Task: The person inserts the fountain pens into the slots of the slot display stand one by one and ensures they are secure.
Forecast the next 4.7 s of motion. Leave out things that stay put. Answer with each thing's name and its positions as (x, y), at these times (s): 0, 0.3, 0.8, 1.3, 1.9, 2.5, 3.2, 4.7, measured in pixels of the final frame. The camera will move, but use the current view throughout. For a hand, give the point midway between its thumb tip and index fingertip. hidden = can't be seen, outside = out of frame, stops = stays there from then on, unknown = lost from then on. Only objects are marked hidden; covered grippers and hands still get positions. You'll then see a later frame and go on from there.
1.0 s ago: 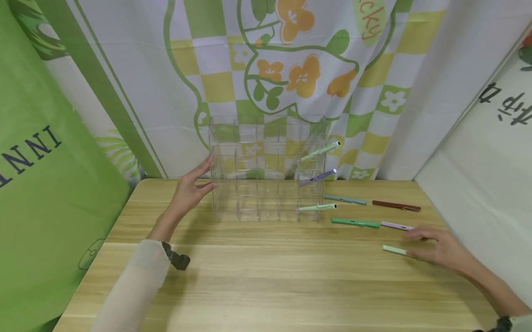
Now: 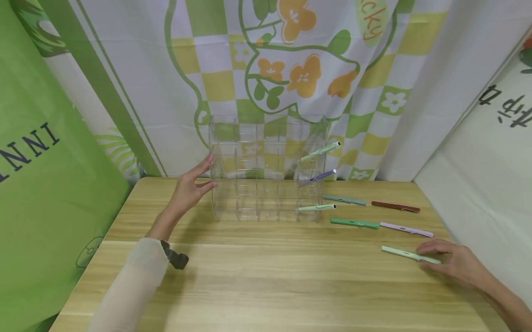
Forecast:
pale mint fountain pen: (411, 255) (411, 255) (410, 255) (410, 255) (407, 252) (405, 245) (399, 239) (375, 222)
right hand: (420, 258) (422, 259) (422, 258) (419, 255) (415, 253) (416, 248) (411, 239) (389, 225)

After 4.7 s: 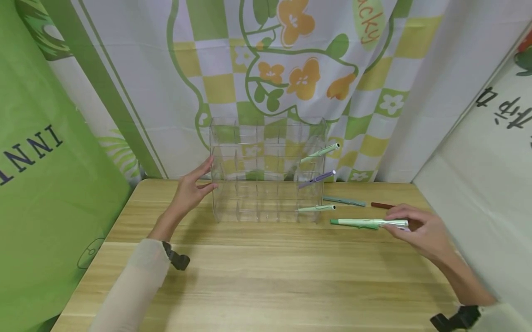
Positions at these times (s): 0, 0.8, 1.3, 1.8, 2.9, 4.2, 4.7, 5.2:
pale mint fountain pen: (373, 222) (348, 216) (334, 210) (323, 198) (301, 169) (285, 151) (281, 152) (277, 153)
right hand: (388, 225) (363, 218) (348, 212) (336, 200) (316, 170) (296, 149) (290, 148) (286, 149)

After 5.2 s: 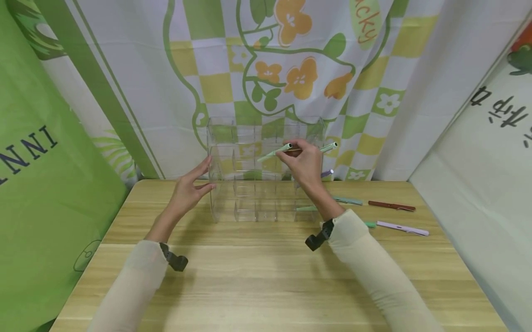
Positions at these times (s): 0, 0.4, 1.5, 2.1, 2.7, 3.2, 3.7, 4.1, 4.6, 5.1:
right hand: (284, 148) (284, 148) (285, 150) (287, 150) (296, 145) (315, 155) (337, 170) (349, 181) (361, 200) (364, 215)

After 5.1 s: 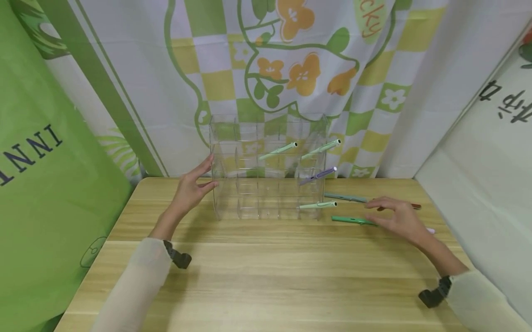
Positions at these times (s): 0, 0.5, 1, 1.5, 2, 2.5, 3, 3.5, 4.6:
dark green fountain pen: (357, 219) (357, 219) (357, 220) (357, 220) (356, 219) (356, 221) (359, 221) (362, 219) (383, 203)
right hand: (367, 213) (371, 220) (368, 224) (366, 226) (365, 225) (364, 225) (368, 224) (374, 219) (398, 207)

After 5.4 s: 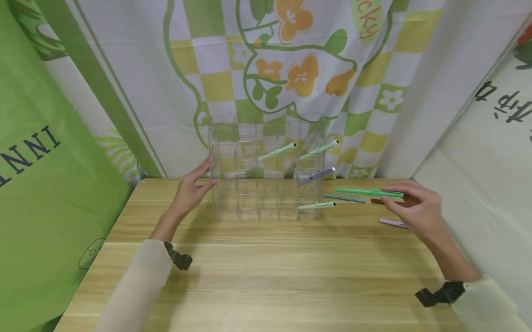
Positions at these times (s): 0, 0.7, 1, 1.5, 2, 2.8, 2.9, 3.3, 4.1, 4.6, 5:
dark green fountain pen: (370, 193) (337, 185) (324, 185) (306, 178) (294, 174) (281, 174) (279, 174) (276, 176) stops
right hand: (385, 195) (354, 188) (338, 187) (319, 179) (305, 174) (290, 174) stops

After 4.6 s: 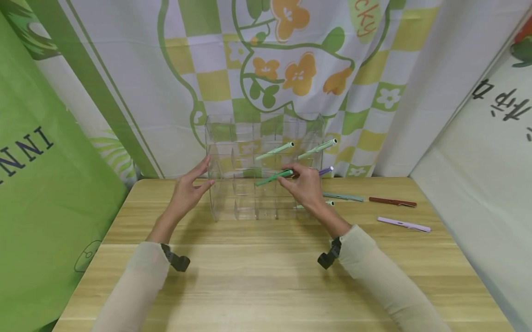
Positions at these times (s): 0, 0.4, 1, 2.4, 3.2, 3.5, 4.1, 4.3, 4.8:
right hand: (284, 173) (285, 171) (293, 170) (349, 191) (375, 210) (383, 215) (397, 220) (402, 222) (411, 226)

